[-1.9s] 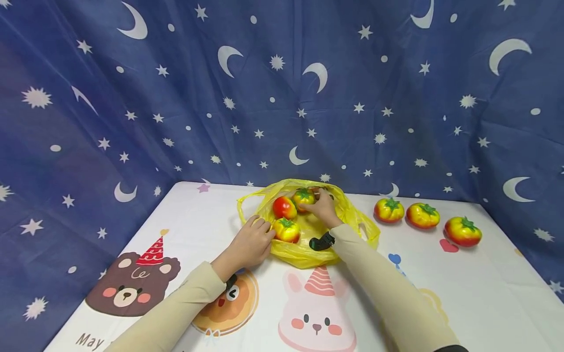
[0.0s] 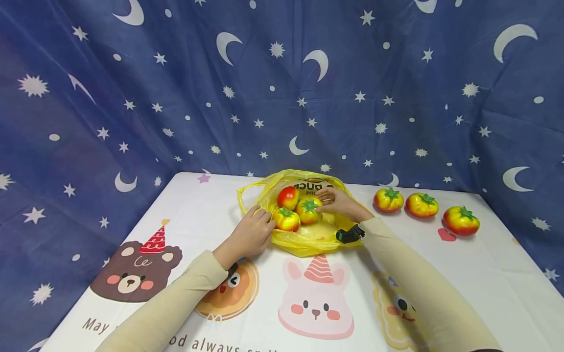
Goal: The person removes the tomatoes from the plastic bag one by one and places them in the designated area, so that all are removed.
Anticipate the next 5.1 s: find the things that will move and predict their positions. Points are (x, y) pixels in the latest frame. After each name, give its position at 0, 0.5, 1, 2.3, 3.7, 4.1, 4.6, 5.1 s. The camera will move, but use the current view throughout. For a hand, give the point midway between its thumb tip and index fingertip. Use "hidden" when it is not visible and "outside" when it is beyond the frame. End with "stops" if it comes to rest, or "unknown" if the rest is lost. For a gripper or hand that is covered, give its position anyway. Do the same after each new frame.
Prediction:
yellow-red toy tomato: (308, 209) (310, 210) (311, 211) (369, 210) hidden (461, 240) (460, 243) (463, 246)
right hand: (315, 202) (312, 206) (314, 206) (377, 205) unknown

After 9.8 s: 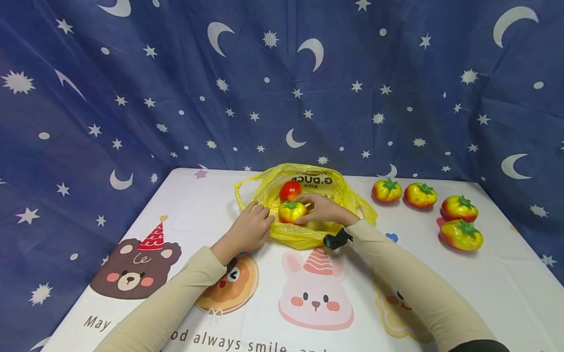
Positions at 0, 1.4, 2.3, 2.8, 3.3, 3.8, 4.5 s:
yellow-red toy tomato: (293, 212) (378, 200) (392, 213) stops
right hand: (293, 212) (381, 199) (393, 211) (393, 212) (401, 200) (374, 182) (307, 185)

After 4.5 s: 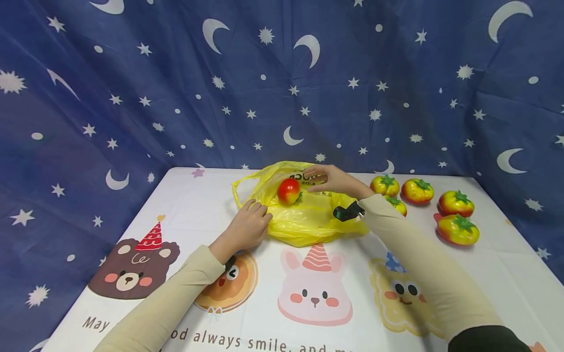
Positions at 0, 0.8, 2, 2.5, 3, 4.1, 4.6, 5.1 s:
right hand: (305, 183) (296, 188) (294, 190) (292, 191) (301, 190) (302, 186) stops

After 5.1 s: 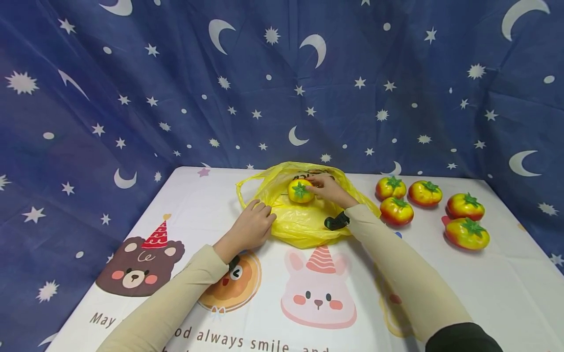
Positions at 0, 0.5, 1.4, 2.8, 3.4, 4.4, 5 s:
yellow-red toy tomato: (300, 191) (302, 191) (299, 189) (315, 193) (340, 193) (412, 196) (437, 215)
right hand: (304, 183) (304, 182) (299, 187) (317, 192) (343, 193) (416, 195) (443, 215)

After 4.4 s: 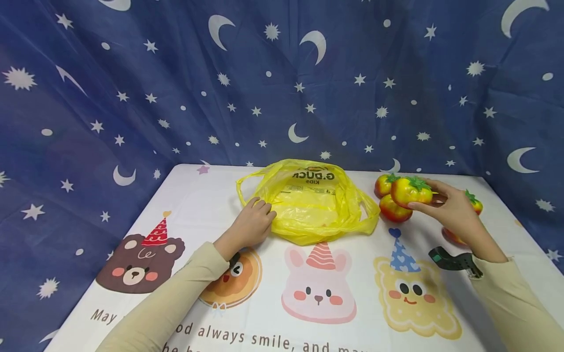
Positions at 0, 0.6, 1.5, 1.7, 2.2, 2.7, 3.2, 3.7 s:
yellow-red toy tomato: (412, 193) (436, 211) (431, 218) (436, 206) (432, 198) (430, 202) (430, 207) (429, 212)
right hand: (415, 191) (441, 211) (437, 219) (441, 207) (436, 199) (432, 201) (433, 206) (431, 211)

